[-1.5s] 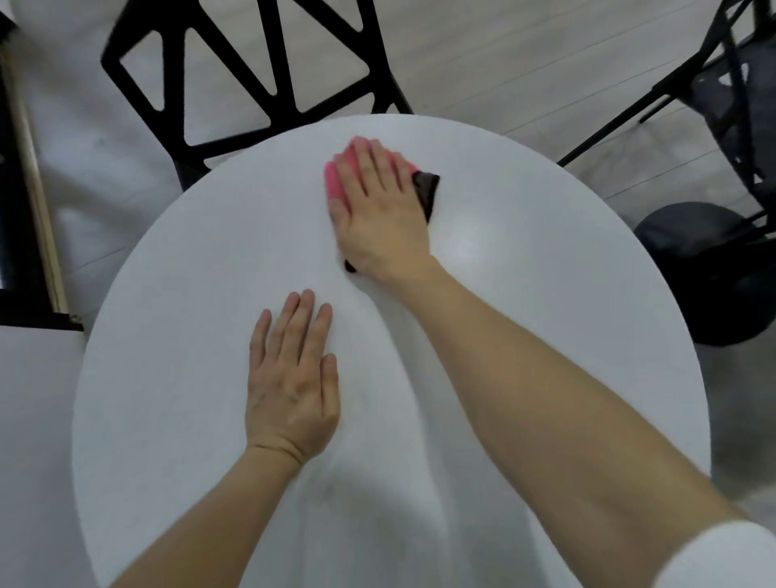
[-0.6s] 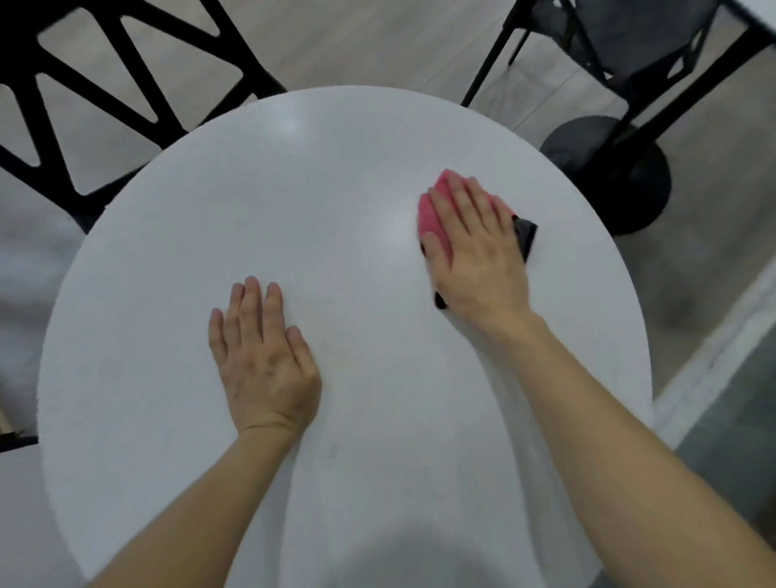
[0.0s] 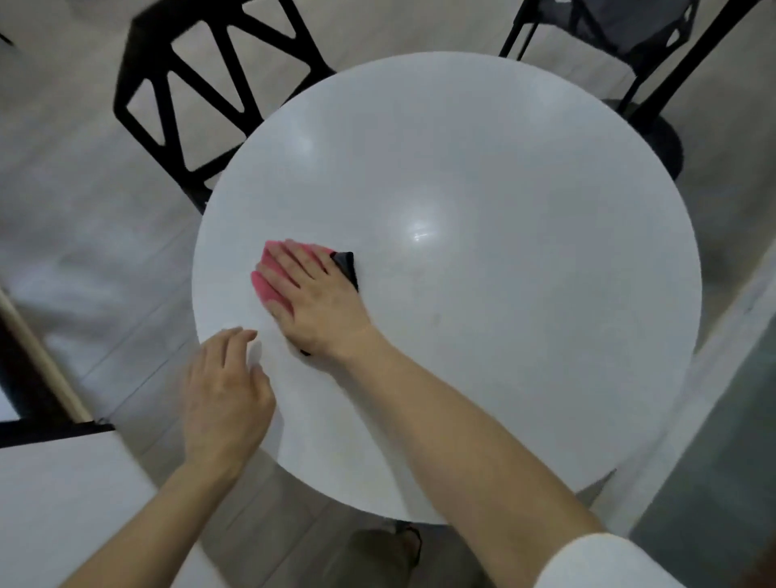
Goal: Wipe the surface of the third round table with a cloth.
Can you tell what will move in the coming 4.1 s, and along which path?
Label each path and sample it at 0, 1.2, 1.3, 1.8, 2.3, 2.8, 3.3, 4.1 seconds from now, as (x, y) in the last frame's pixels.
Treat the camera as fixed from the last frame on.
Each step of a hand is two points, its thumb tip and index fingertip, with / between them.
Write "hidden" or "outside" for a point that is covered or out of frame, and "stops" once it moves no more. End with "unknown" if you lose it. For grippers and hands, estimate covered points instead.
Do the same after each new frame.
pink and gray cloth with black trim: (304, 281) (332, 420) (365, 447) (616, 323) (644, 332) (672, 354) (577, 354) outside
left hand: (249, 373)/(247, 338) (251, 452)/(262, 424) (256, 455)/(267, 428) (428, 415)/(412, 383) (516, 409)/(488, 357) (632, 334)/(627, 321) (560, 363)/(557, 339) (383, 461)/(374, 449)
right hand: (276, 293)/(269, 260) (291, 448)/(294, 395) (332, 474)/(324, 421) (578, 333)/(574, 286) (625, 365)/(619, 313) (709, 349)/(717, 352) (648, 360)/(608, 365) outside

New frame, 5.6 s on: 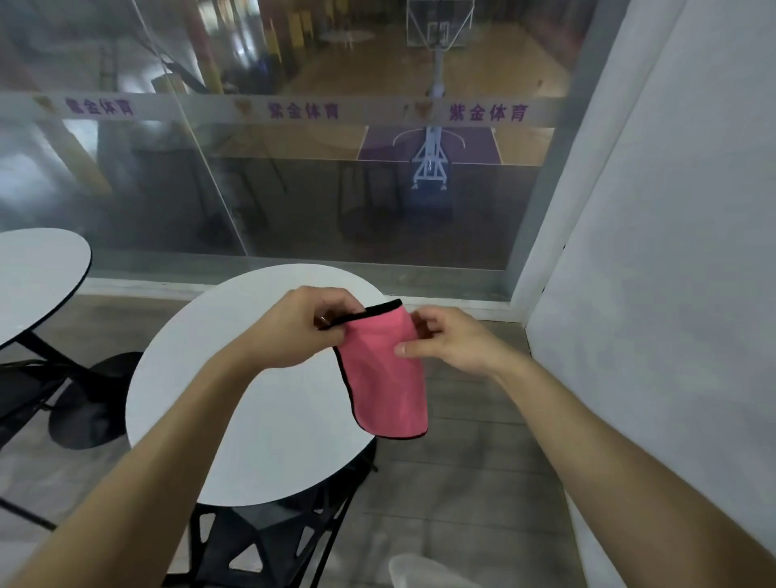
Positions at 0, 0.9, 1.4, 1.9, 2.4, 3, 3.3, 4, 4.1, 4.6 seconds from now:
pink and gray cloth with black trim: (383, 371) (398, 394) (382, 400) (295, 430) (237, 477) (343, 471) (348, 467) (363, 448) (341, 467) (359, 450)
left hand: (337, 331)/(362, 325) (364, 403)/(367, 367) (352, 366)/(341, 367) (267, 437)/(270, 383) (209, 482)/(218, 478) (274, 485)/(335, 427) (273, 484)/(339, 432) (276, 487)/(341, 437) stops
right hand: (394, 353)/(398, 333) (427, 378)/(425, 365) (401, 399)/(411, 391) (313, 428)/(353, 376) (252, 467)/(250, 489) (326, 474)/(351, 471) (343, 469)/(350, 463) (357, 454)/(376, 446) (329, 473)/(355, 465) (354, 455)/(377, 446)

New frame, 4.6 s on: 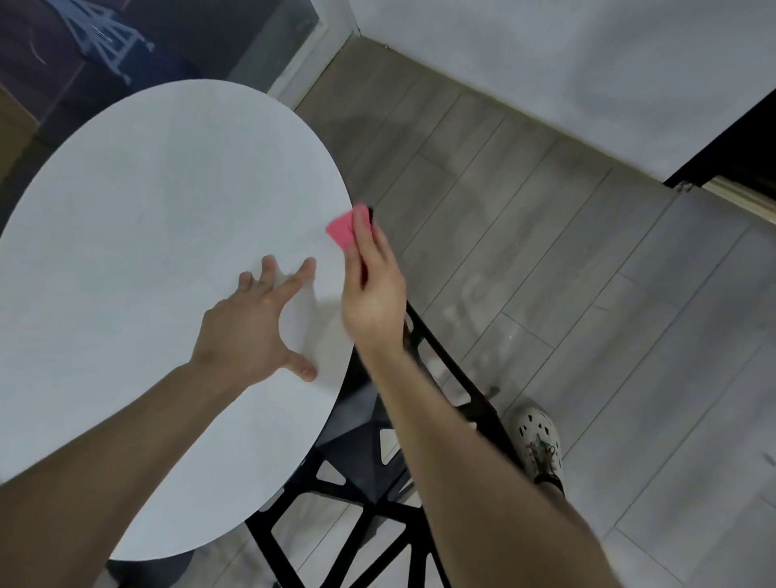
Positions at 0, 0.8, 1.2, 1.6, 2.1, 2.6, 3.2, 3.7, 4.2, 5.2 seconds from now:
pink and gray cloth with black trim: (350, 229) (355, 258) (344, 202) (278, 109) (235, 90) (186, 86) (189, 82) (151, 82) (115, 109) (51, 179)
left hand: (326, 376)/(318, 246) (325, 378)/(314, 247) (273, 230)/(260, 210) (230, 142)/(214, 134) (229, 145)/(210, 139) (232, 152)/(209, 143) (237, 155)/(213, 145) (239, 156)/(213, 151) (77, 153)/(67, 175) (89, 164)/(72, 180)
right hand: (352, 239)/(361, 200) (352, 264)/(359, 233) (345, 210)/(347, 182) (284, 107)/(278, 90) (238, 84)/(233, 72) (187, 76)/(177, 71) (195, 85)/(182, 72) (138, 70)/(140, 91) (109, 103)/(110, 112) (41, 169)/(42, 180)

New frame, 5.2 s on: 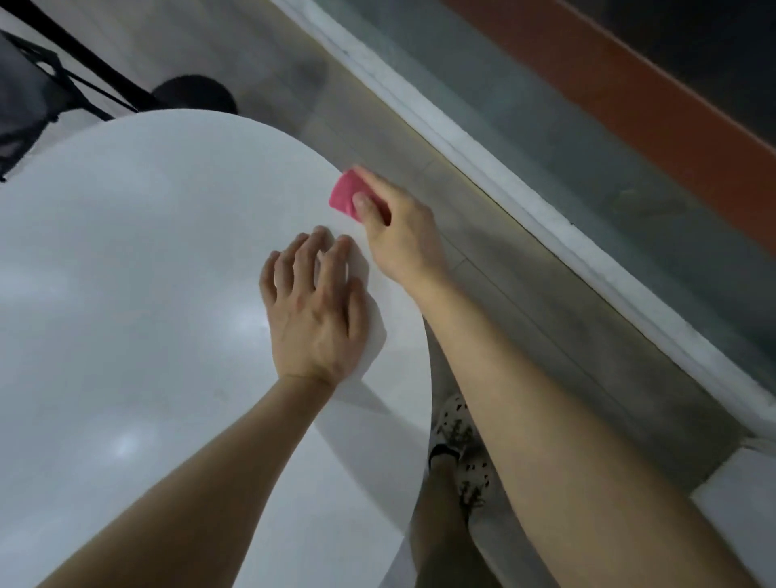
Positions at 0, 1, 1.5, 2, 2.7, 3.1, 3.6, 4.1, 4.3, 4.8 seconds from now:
pink and gray cloth with black trim: (353, 195) (316, 170) (247, 142) (240, 150) (203, 140) (234, 145) (189, 140) (150, 137) (17, 216) outside
left hand: (348, 279)/(335, 243) (347, 280)/(315, 244) (197, 168)/(173, 161) (206, 175)/(175, 161) (203, 166)/(172, 162) (205, 174)/(176, 171) (216, 185)/(180, 176) (121, 187)/(115, 188) outside outside
right hand: (357, 192)/(365, 167) (307, 168)/(339, 174) (242, 151)/(262, 123) (243, 163)/(236, 137) (198, 140)/(201, 117) (229, 151)/(226, 120) (185, 140)/(180, 128) (152, 138)/(141, 138) (15, 212)/(16, 209) outside

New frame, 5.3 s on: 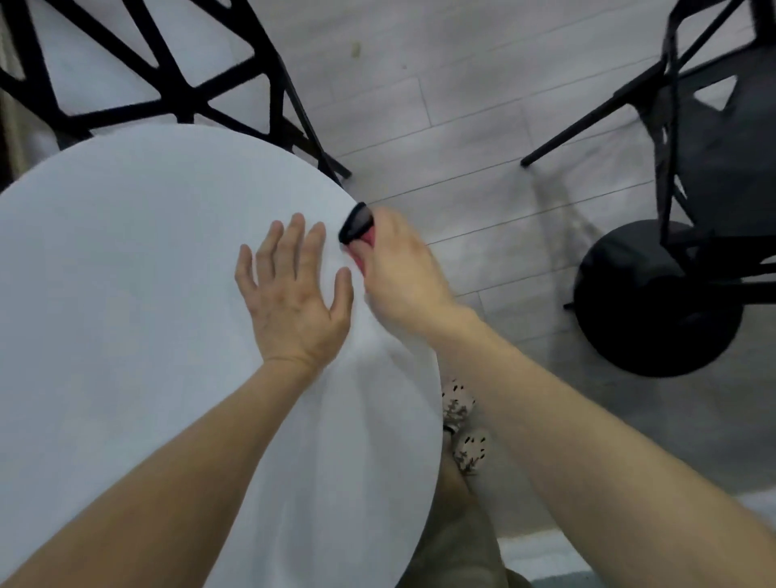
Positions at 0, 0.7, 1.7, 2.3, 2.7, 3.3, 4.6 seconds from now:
pink and gray cloth with black trim: (358, 230) (280, 171) (124, 156) (43, 188) (15, 215) outside outside
left hand: (336, 267)/(309, 224) (339, 274)/(288, 229) (130, 197)/(95, 205) (141, 202)/(96, 208) (142, 199)/(97, 207) (139, 202)/(95, 210) outside
right hand: (350, 236)/(357, 225) (277, 177)/(277, 165) (124, 156)/(132, 148) (43, 189)/(50, 187) (12, 215)/(22, 208) outside outside

